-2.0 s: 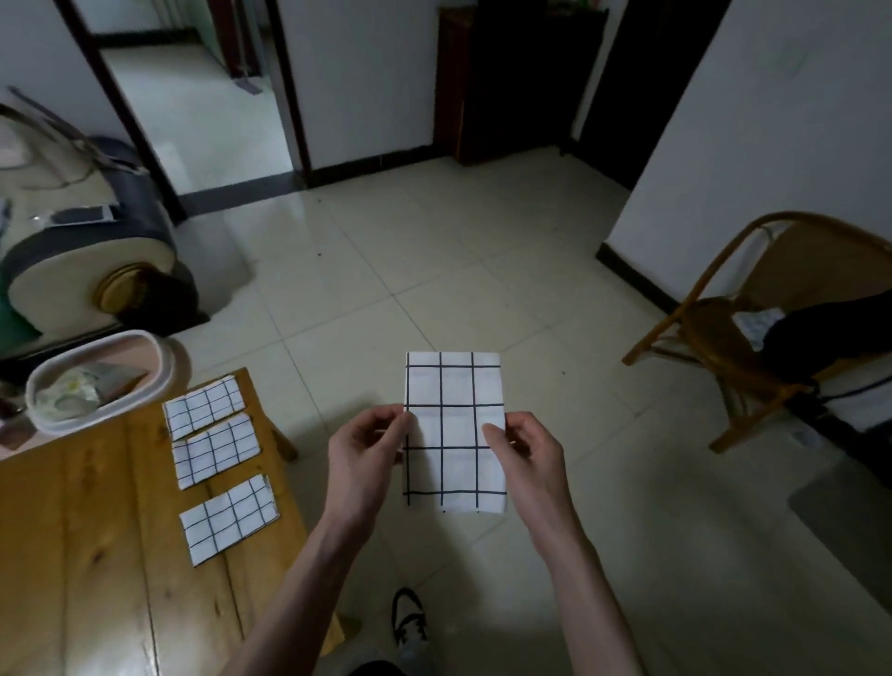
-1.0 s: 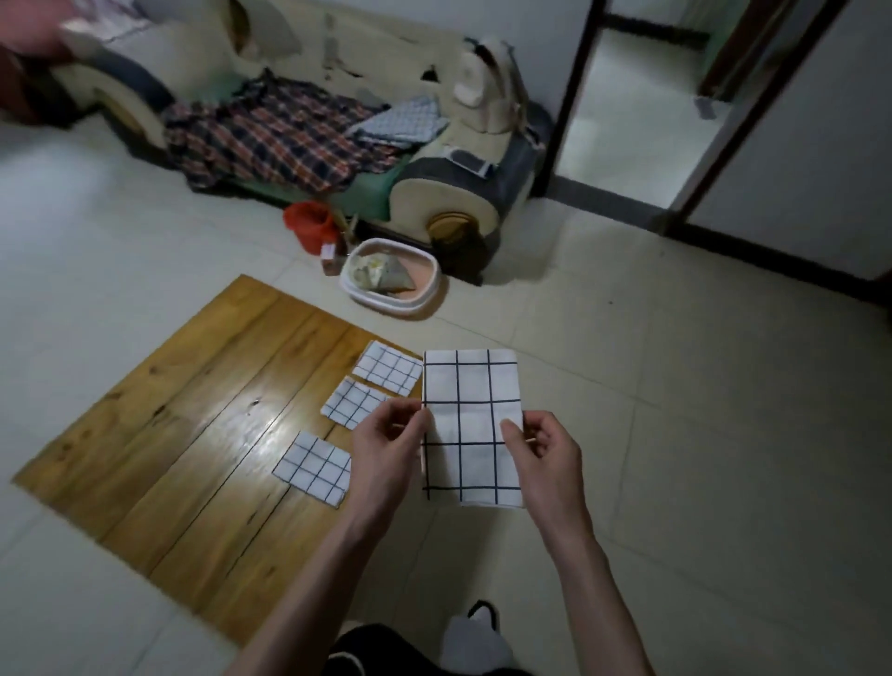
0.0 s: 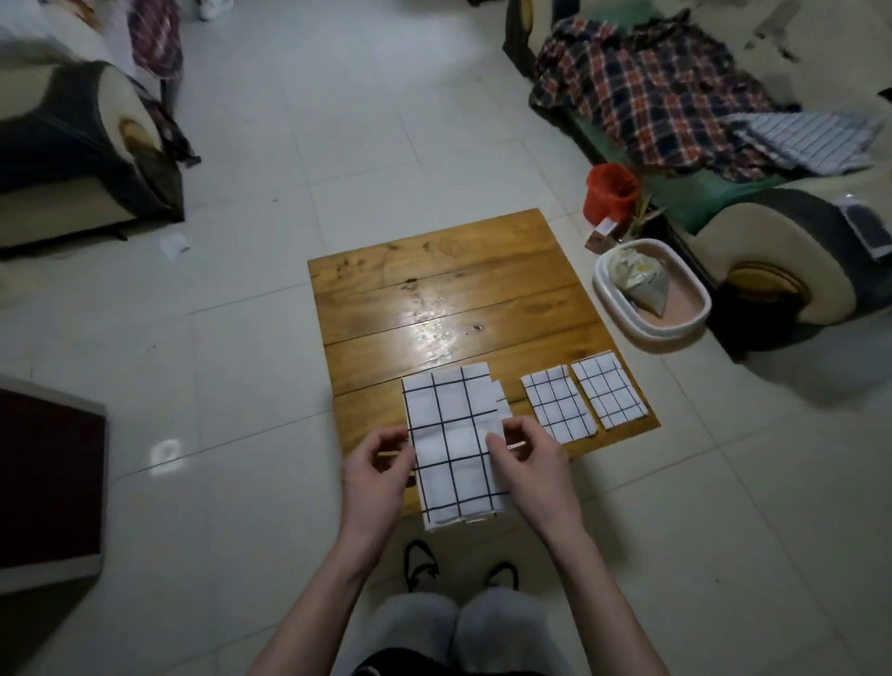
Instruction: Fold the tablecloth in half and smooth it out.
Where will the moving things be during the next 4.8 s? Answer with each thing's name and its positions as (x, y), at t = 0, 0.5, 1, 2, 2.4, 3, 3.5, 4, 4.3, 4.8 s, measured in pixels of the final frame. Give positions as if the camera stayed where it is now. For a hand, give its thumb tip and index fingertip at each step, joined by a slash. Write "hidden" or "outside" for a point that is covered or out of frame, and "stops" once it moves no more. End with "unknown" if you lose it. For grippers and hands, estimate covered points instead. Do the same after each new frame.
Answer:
folded white grid-pattern cloth: (454, 445) (409, 439) (403, 449) (403, 457) (394, 461) stops
folded white grid-pattern cloth: (500, 404) (500, 404) (500, 404) (500, 404) (500, 404) (500, 404) (500, 404) (500, 404) (487, 423) (480, 431)
left hand: (410, 444)/(412, 432) (375, 446)/(371, 437) (374, 457)/(371, 446) (399, 481)/(389, 451) (392, 483)/(378, 454) (391, 488)/(376, 459) (389, 485)/(379, 457) (451, 449)/(445, 425) (486, 433)/(480, 415) (483, 446)/(473, 425)
right hand: (491, 435)/(493, 433) (433, 422)/(429, 425) (420, 441)/(422, 440) (409, 467)/(405, 435) (397, 474)/(398, 440) (395, 480)/(397, 445) (411, 459)/(406, 433) (479, 433)/(475, 411) (506, 425)/(500, 402) (491, 436)/(482, 414)

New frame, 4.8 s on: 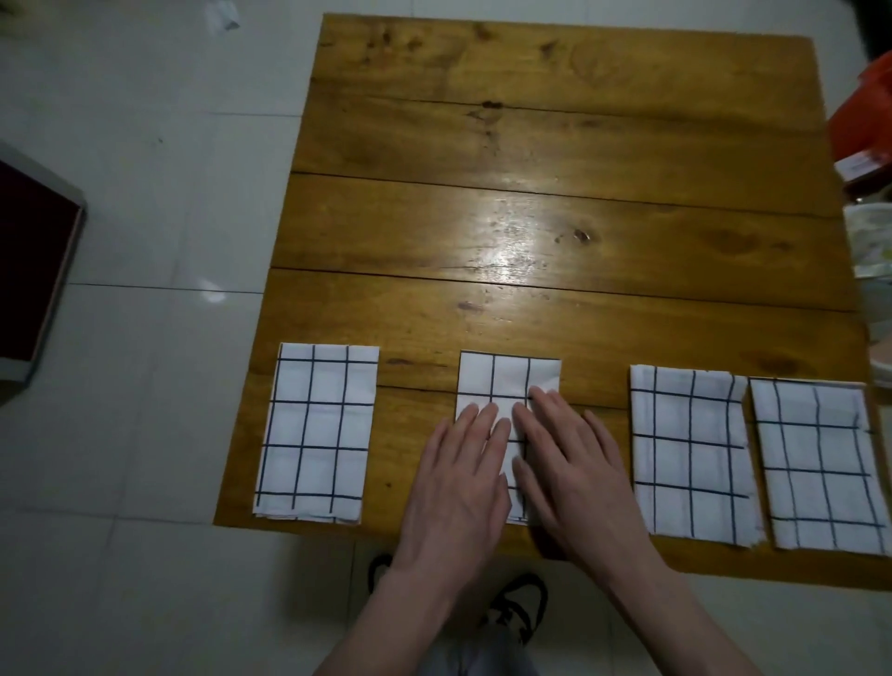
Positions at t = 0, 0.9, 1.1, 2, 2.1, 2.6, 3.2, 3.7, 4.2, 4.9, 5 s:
folded white grid-pattern cloth: (507, 436) (455, 438) stops
folded white grid-pattern cloth: (694, 453) (694, 453) (694, 453) (686, 451) (687, 452) (652, 454) (595, 441) stops
folded white grid-pattern cloth: (818, 463) (818, 463) (818, 463) (818, 463) (818, 463) (818, 463) (818, 463) (818, 463) (818, 463) (783, 454) (779, 454)
left hand: (500, 474)/(499, 420) (447, 470)/(447, 419) (448, 469)/(447, 420) (664, 504)/(660, 445) (661, 510)/(662, 450) (621, 513)/(624, 453) (565, 498)/(562, 441) (557, 503)/(554, 446) (594, 503)/(586, 448) (787, 521)/(792, 464) (805, 515)/(804, 456)
right hand: (525, 458)/(525, 406) (465, 463)/(473, 403) (466, 460)/(471, 403) (703, 492)/(705, 436) (701, 491)/(702, 437) (666, 493)/(669, 439) (602, 478)/(608, 425) (595, 485)/(600, 430) (661, 495)/(673, 438) (857, 514)/(864, 457) (860, 507)/(865, 448)

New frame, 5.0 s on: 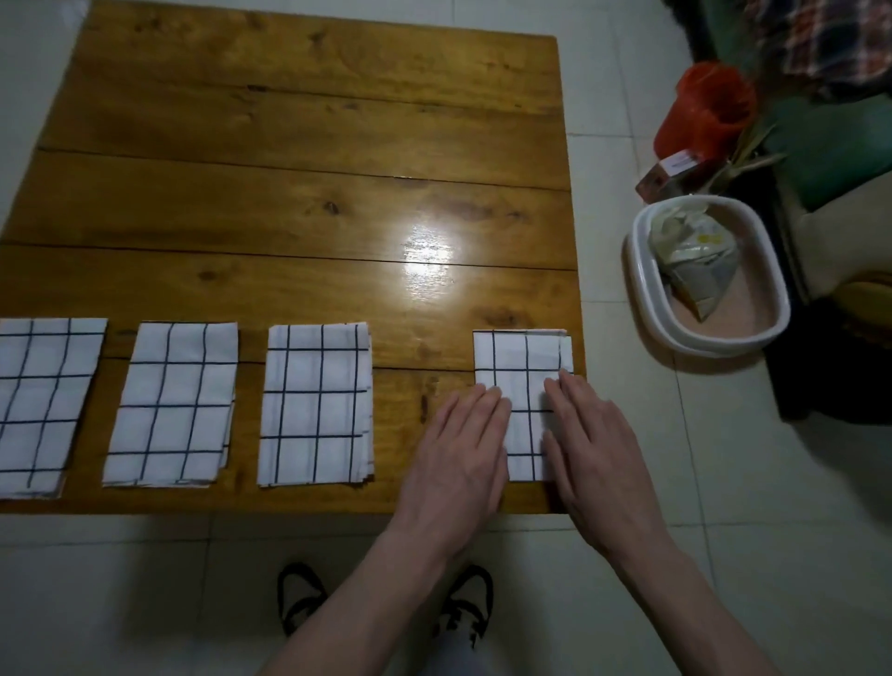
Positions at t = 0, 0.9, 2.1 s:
folded white grid-pattern cloth: (525, 404) (455, 398) (462, 401)
left hand: (502, 449)/(502, 396) (424, 443)/(427, 388) (445, 435)/(433, 384)
right hand: (553, 439)/(558, 385) (465, 430)/(476, 377) (482, 418)/(490, 358)

